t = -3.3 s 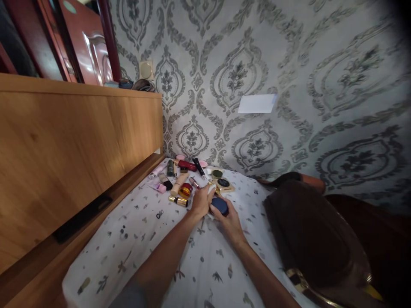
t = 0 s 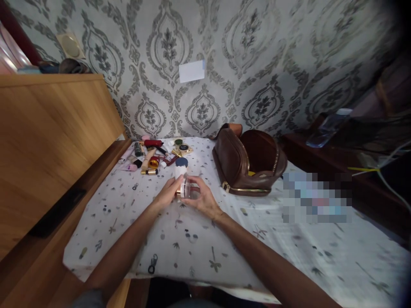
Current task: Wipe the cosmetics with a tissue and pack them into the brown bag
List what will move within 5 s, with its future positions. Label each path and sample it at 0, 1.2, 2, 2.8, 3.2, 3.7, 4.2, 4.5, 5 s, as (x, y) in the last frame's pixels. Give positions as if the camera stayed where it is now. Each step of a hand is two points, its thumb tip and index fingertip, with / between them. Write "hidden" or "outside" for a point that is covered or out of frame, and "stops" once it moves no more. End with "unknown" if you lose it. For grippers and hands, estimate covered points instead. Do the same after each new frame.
white tissue: (180, 175) (180, 176) (182, 176) (190, 180) (183, 184) (185, 184) (180, 184) (179, 184) (183, 179)
round pink compact: (187, 189) (192, 186) (187, 187) (188, 189) (193, 180) (198, 177) (193, 175) (194, 178) (192, 182)
left hand: (182, 175)/(189, 182) (187, 183)/(180, 186) (177, 174)/(174, 185) (181, 182)/(186, 176) (178, 181)/(183, 181) (187, 186)/(187, 186) (182, 181)/(180, 183) (182, 181)/(181, 183) (181, 180)/(184, 175)
right hand: (181, 199)/(185, 178) (185, 194)/(189, 173) (185, 200)/(188, 173) (189, 187)/(187, 178) (198, 177)/(191, 177) (197, 179)/(202, 167) (191, 185)/(197, 166) (192, 184)/(198, 169) (191, 187)/(194, 186)

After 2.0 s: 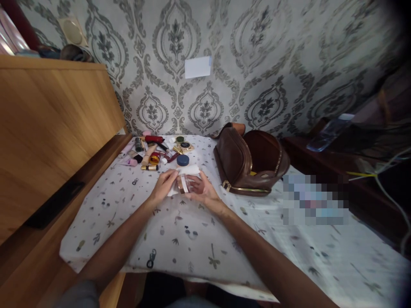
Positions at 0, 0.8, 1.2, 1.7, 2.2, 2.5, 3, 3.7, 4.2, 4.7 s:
white tissue: (184, 173) (192, 177) (184, 180) (187, 180) (182, 181) (181, 181) (185, 175) (184, 185) (183, 186) (189, 173)
round pink compact: (189, 184) (190, 186) (195, 177) (200, 174) (195, 172) (196, 175) (194, 179) (193, 176) (189, 178) (192, 179)
left hand: (180, 171)/(176, 182) (183, 178)/(188, 173) (180, 177)/(185, 177) (189, 183)/(189, 183) (184, 177)/(182, 179) (184, 178)/(183, 179) (183, 176)/(186, 171) (187, 179)/(188, 175) (183, 176)/(182, 180) (184, 178)/(188, 171)
right hand: (187, 196)/(190, 170) (191, 183)/(189, 175) (201, 174)/(193, 174) (200, 176)/(204, 165) (193, 182)/(200, 163) (194, 181)/(200, 166) (192, 184)/(195, 183) (194, 179)/(196, 179) (198, 175)/(194, 180) (195, 179)/(195, 173)

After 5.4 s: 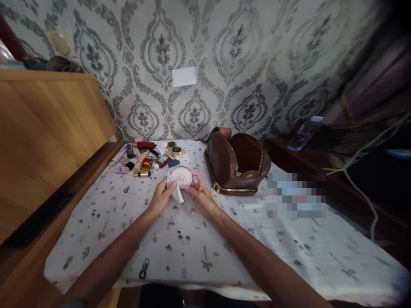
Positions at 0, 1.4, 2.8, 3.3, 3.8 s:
white tissue: (176, 188) (242, 149) (234, 151) (235, 151) (216, 147)
round pink compact: (182, 177) (247, 136) hidden hidden hidden
left hand: (177, 181)/(178, 176) (242, 147)/(237, 152) (226, 154)/(230, 149) (227, 153)/(230, 147) (211, 147)/(211, 150)
right hand: (184, 186)/(188, 174) (248, 134)/(249, 137) (228, 145)/(231, 142) (227, 143)/(229, 141) (241, 122)/(238, 126)

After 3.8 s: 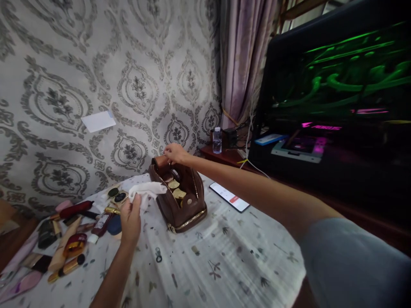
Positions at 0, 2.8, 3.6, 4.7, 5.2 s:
white tissue: (146, 191) (157, 173) (144, 187) (100, 259) (101, 257)
left hand: (138, 195)/(144, 194) (160, 173)/(163, 174) (143, 180)/(147, 179) (106, 265)/(101, 248) (104, 265)/(103, 249)
right hand: (164, 154)/(164, 157) (161, 178)/(162, 175) unknown

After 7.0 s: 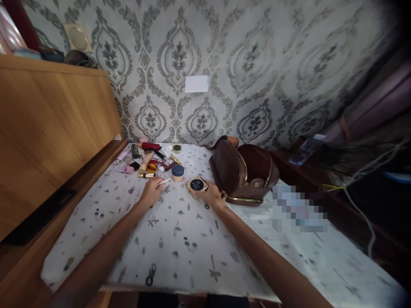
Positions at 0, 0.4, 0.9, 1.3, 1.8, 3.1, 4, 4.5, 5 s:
white tissue: (164, 182) (200, 186) (190, 183) (187, 181) (197, 190) (190, 184) (192, 178) (202, 186) (190, 184)
square gold and black compact: (193, 179) (201, 198) (197, 194) (192, 195) (196, 200) (202, 184) (199, 192) (205, 195) (197, 195)
left hand: (164, 183)/(166, 185) (199, 196)/(205, 189) (189, 186)/(191, 179) (186, 184)/(188, 184) (193, 192)/(198, 185) (192, 189)/(192, 192) (188, 188)/(190, 178) (191, 194)/(199, 182) (192, 189)/(190, 180)

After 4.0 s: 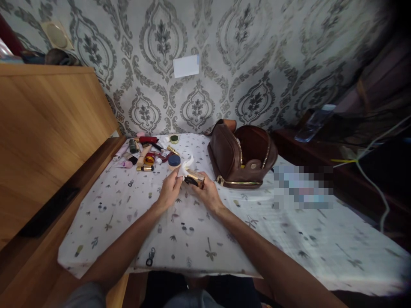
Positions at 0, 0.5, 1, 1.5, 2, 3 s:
white tissue: (186, 166) (195, 173) (184, 172) (183, 168) (190, 173) (190, 177)
left hand: (182, 176)/(184, 167) (185, 182)/(192, 169) (185, 177)/(184, 168) (179, 177)/(181, 166) (186, 179)/(187, 167) (186, 181)/(189, 169)
right hand: (191, 184)/(192, 178) (194, 186)/(196, 187) (190, 187)/(190, 181) (192, 188)/(195, 187) (191, 186)/(192, 184) (191, 188)/(189, 182)

